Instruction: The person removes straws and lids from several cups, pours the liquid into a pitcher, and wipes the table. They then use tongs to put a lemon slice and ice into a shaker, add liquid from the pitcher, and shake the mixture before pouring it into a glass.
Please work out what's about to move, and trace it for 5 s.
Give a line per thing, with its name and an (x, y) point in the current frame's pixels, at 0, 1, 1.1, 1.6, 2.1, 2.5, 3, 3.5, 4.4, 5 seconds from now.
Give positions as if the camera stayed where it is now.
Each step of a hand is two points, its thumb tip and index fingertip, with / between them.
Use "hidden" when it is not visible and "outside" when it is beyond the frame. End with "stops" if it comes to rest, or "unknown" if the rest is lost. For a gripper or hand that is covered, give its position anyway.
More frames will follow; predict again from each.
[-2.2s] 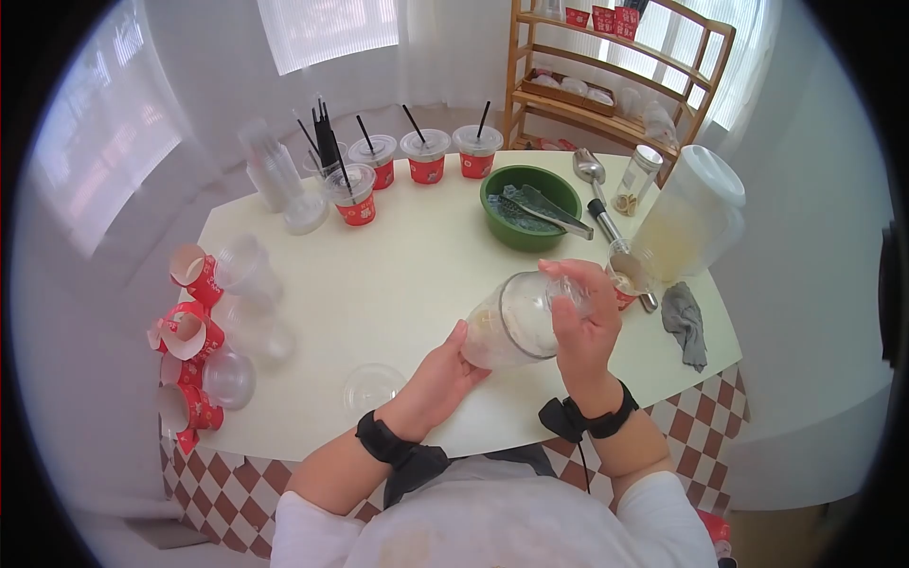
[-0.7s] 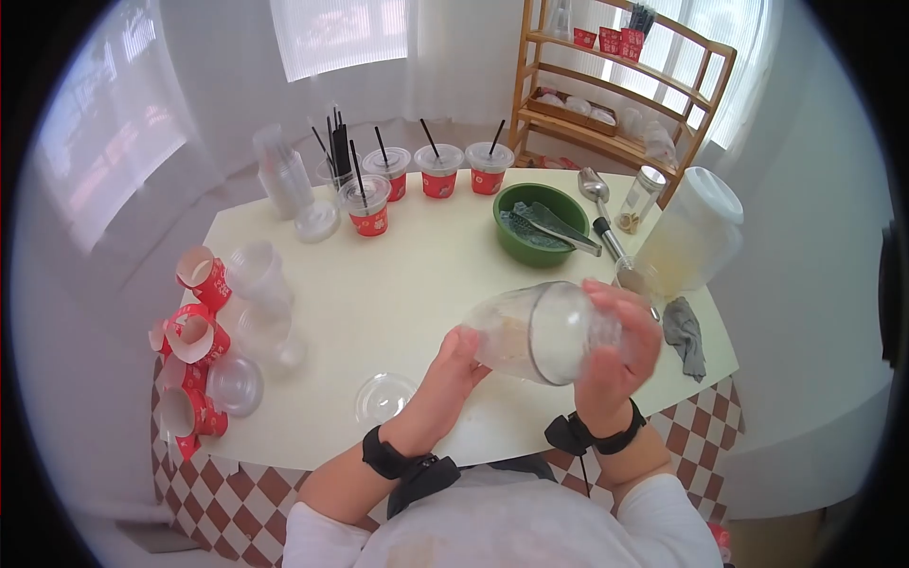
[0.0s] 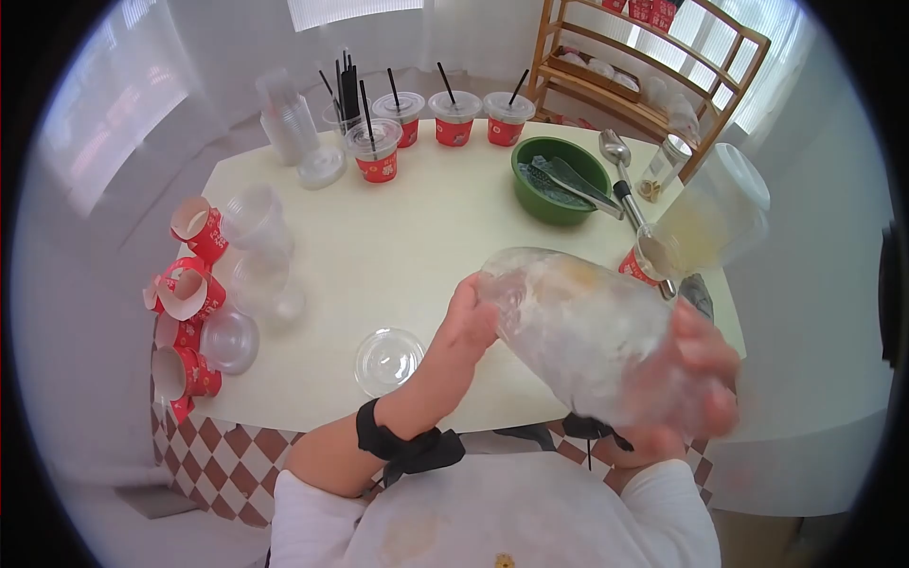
clear shaker body: (565, 324) (537, 305) (524, 305) (529, 303) (526, 289) (517, 294) stops
clear domed shaker strainer lid: (658, 381) (608, 330) (568, 293) (575, 289) (566, 269) (538, 266) (526, 272) (534, 270) (534, 270) (532, 278)
small clear shaker cap: (706, 405) (665, 332) (612, 278) (617, 271) (607, 248) (571, 239) (554, 247) (584, 221) (590, 309) (590, 309)
soaked lemon slice: (571, 277) (506, 313) (493, 330) (511, 321) (512, 307) (503, 316) hidden hidden hidden hidden
left hand: (493, 297)/(505, 278) (488, 286)/(510, 279) (480, 303)/(503, 304) (492, 298)/(508, 301) (490, 288)/(510, 288) (481, 291)/(501, 293) (486, 294)/(505, 290) (453, 318)/(459, 288) (491, 341)/(479, 299) (538, 339)/(495, 266)
right hand: (654, 445)/(710, 401) (631, 352)/(671, 313) (603, 280)/(614, 242) (616, 273)/(622, 237) (590, 243)/(602, 210) (547, 239)/(554, 207) (527, 253)/(534, 219) (542, 247)/(576, 183) (582, 271)/(593, 224) (535, 258)/(533, 229)

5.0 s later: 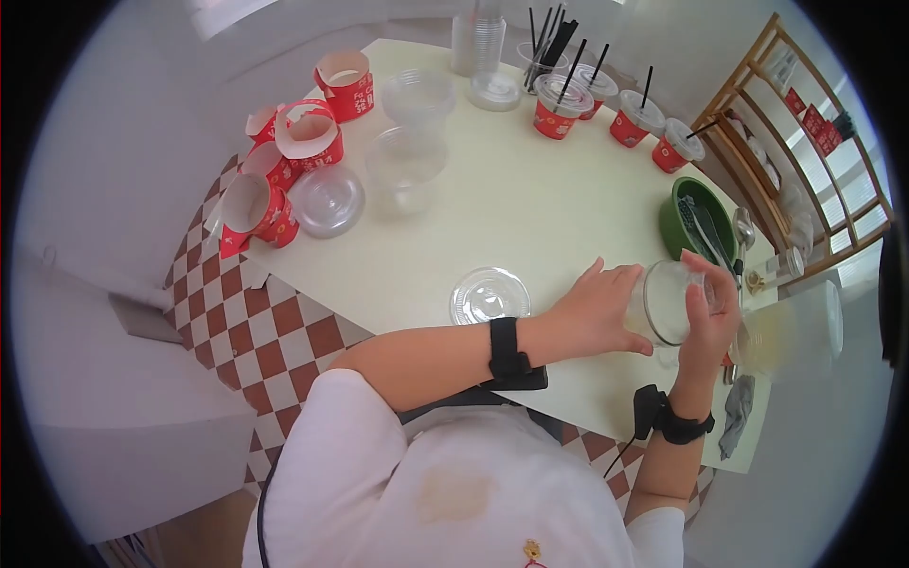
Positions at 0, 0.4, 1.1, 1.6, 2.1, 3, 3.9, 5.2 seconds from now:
clear shaker body: (648, 304) (653, 306) (651, 310) (651, 310) (651, 310) (675, 311) (661, 299) (684, 242)
clear domed shaker strainer lid: (676, 301) (725, 283) (722, 391) (685, 384) stops
clear plastic cup: (406, 170) (406, 170) (406, 170) (406, 170) (409, 169) (574, 236) (592, 238) (592, 238)
soaked lemon slice: hidden hidden (636, 319) hidden hidden hidden (673, 346) (671, 267)
left hand: (644, 355)/(638, 271) (639, 350)/(635, 269) (495, 285)/(488, 238) (360, 126)/(344, 123) (392, 142)/(374, 145) (570, 202)/(555, 208) (623, 342)/(623, 317) (660, 292)/(648, 295)
right hand: (687, 286)/(695, 261) (744, 282)/(755, 258) (722, 378)/(741, 369) (689, 386)/(721, 365) (628, 369)/(701, 316) (650, 336)/(703, 293) (690, 263)/(661, 251) (691, 170)/(672, 219)

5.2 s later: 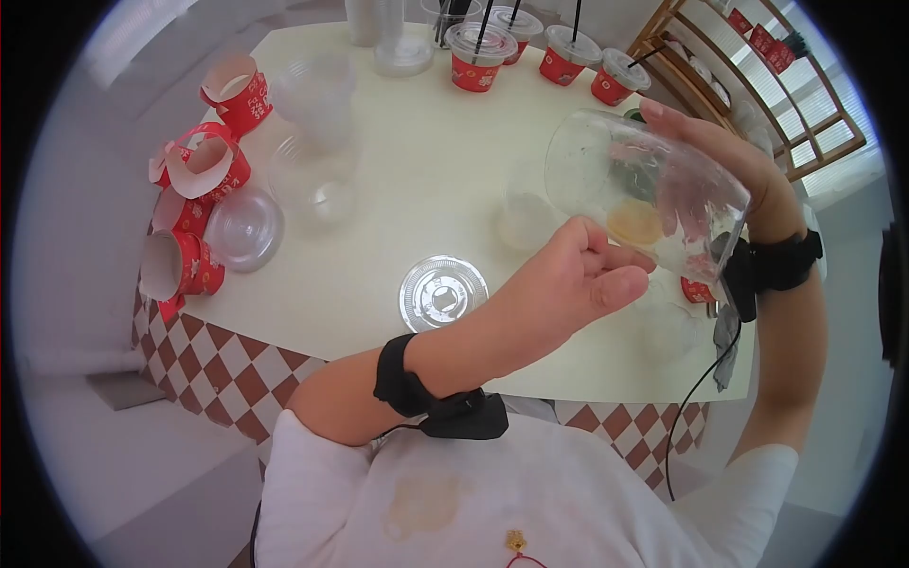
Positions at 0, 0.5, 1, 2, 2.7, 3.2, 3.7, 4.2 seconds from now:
clear shaker body: (646, 192) (624, 207) (635, 189) (603, 151) (625, 173) (597, 132) (596, 118) (535, 81)
soaked lemon slice: (635, 222) (614, 233) (594, 217) (575, 200) (591, 202) (599, 184) (566, 178) (532, 173)
left hand: (628, 266)/(613, 266) (621, 275)/(598, 259) (590, 235)/(592, 169) (574, 208)/(577, 119) (583, 231)/(606, 125) (591, 210)/(556, 83) (600, 194)/(543, 62) (565, 148)/(476, 39)
right hand: (645, 106)/(626, 163) (635, 134)/(614, 170) (656, 120)/(611, 165) (680, 102)/(590, 140) (739, 123)/(628, 133) (730, 155)/(650, 109) (735, 149)/(633, 95) (737, 170)/(658, 128)

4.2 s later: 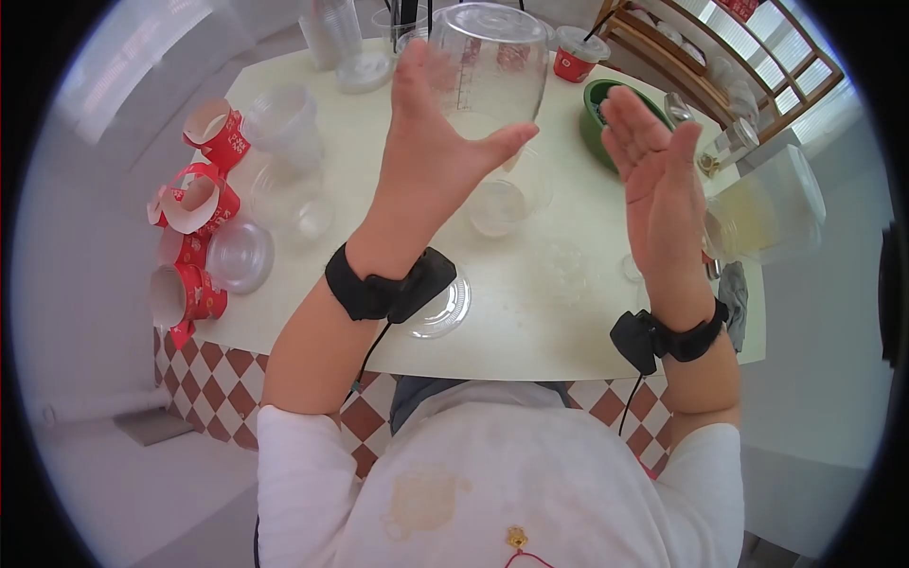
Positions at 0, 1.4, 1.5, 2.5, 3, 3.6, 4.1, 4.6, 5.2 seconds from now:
clear shaker body: (487, 74) (622, 261) (620, 262) (625, 256) stops
flat clear cup lid: (435, 301) (434, 293) (436, 301) (514, 187) (530, 182) (531, 185) (522, 183) stops
black straw: hidden hidden hidden hidden hidden hidden outside outside (540, 80)
soaked lemon slice: (508, 162) (511, 202) stops
left hand: (525, 134)/(422, 46) (440, 358)/(438, 344) (440, 368)/(438, 354) (514, 217)/(527, 213) (564, 186)/(560, 159) (573, 181)/(562, 138) outside outside (519, 27)/(509, 35)
right hand: (701, 124)/(618, 97) (604, 304)/(692, 236) (600, 303)/(690, 237) (614, 358)/(697, 304) (622, 359)/(696, 302) (626, 355)/(669, 303) (628, 355)/(655, 321) (628, 352)/(655, 319) (633, 349)/(656, 317)

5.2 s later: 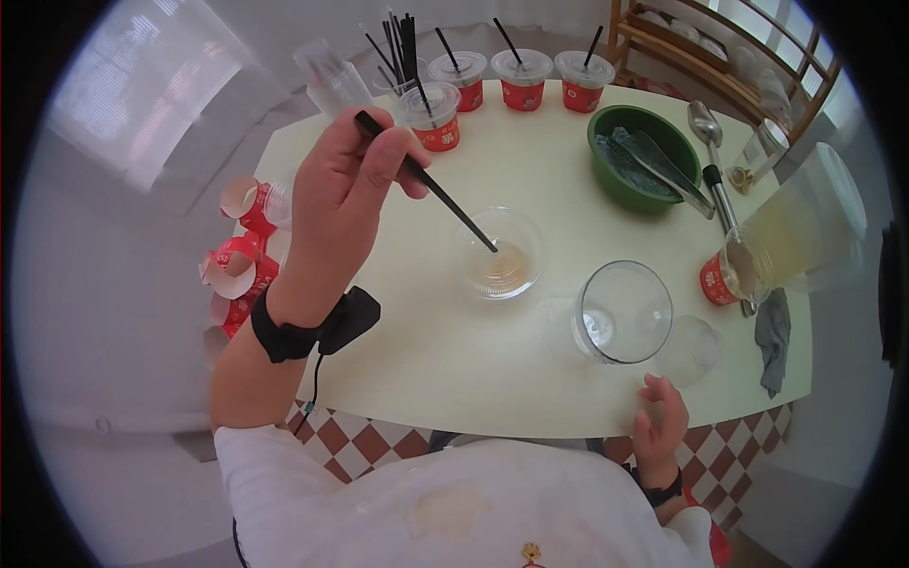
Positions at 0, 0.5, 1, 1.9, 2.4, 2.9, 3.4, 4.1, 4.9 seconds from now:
clear plastic cup: (501, 258) (501, 258) (508, 174) (446, 155) (446, 155) (477, 103) (457, 116) (443, 206) (498, 115)
flat clear cup lid: (500, 253) (500, 253) (506, 158) (446, 133) (446, 133) (475, 83) (455, 91) (441, 191) (498, 97)
black straw: (429, 182) (489, 245) (503, 147) (471, 107) (471, 107) (477, 64) (477, 53) (447, 161) (493, 75)
red paper cup sleeve: hidden hidden hidden (209, 361) (201, 334) (435, 283) (461, 229) (476, 229) (505, 133)
soaked lemon slice: (507, 264) (507, 264) (511, 181) (450, 171) (450, 171) (455, 153) (459, 133) hidden hidden
left hand: (396, 132)/(405, 134) (492, 246)/(481, 207) (522, 193)/(502, 147) (185, 342)/(176, 333) (177, 352)/(182, 351) (383, 284)/(391, 259) (422, 227)/(429, 216) (440, 216)/(454, 206) (395, 371)/(402, 338)
right hand: (636, 410)/(660, 377) (637, 406)/(661, 376) (637, 402)/(658, 374) (737, 458)/(748, 388) (541, 146)/(538, 98) (475, 151)/(478, 84) (464, 113)/(466, 59) (447, 223)/(430, 141) (475, 125)/(492, 72)

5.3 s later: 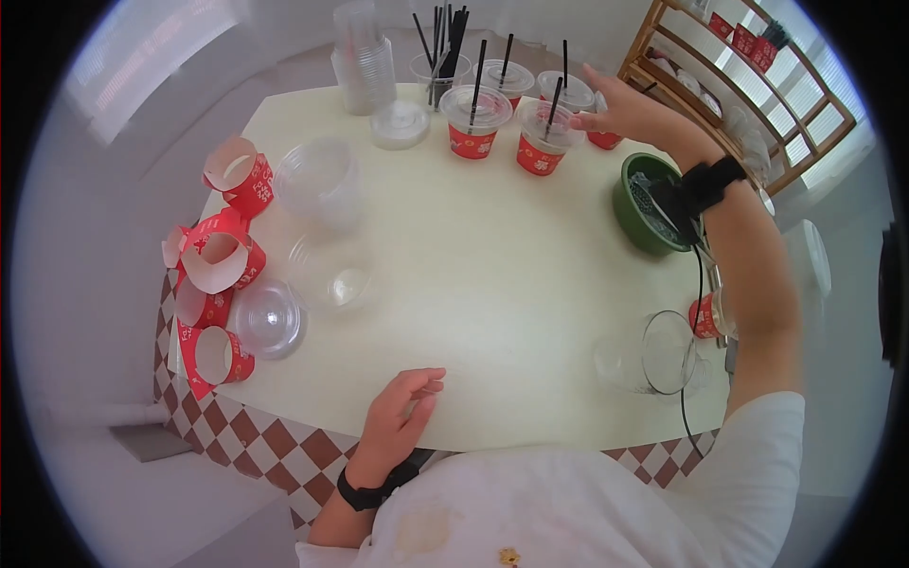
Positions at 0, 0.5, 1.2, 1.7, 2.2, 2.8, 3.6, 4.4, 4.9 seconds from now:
metal tongs: (672, 216) (672, 216) (662, 204) (770, 295) (741, 319) (739, 315) (775, 317) (691, 218) (703, 211)
lemon slice: hidden hidden hidden (729, 318) (729, 318) (722, 316) (736, 294) (617, 363) (617, 363)
left hand: (427, 398)/(437, 375) (443, 402)/(448, 397) (488, 405)/(484, 407) (487, 406)/(487, 407) (486, 403)/(487, 404) (490, 407)/(490, 406) stops
right hand: (570, 125)/(586, 66) (767, 344)/(784, 293) (670, 231)/(684, 228) (791, 317)/(795, 301) (763, 336)/(764, 323) (764, 333)/(765, 318) (796, 343)/(799, 325) (723, 222)/(719, 219) (734, 217)/(734, 214)

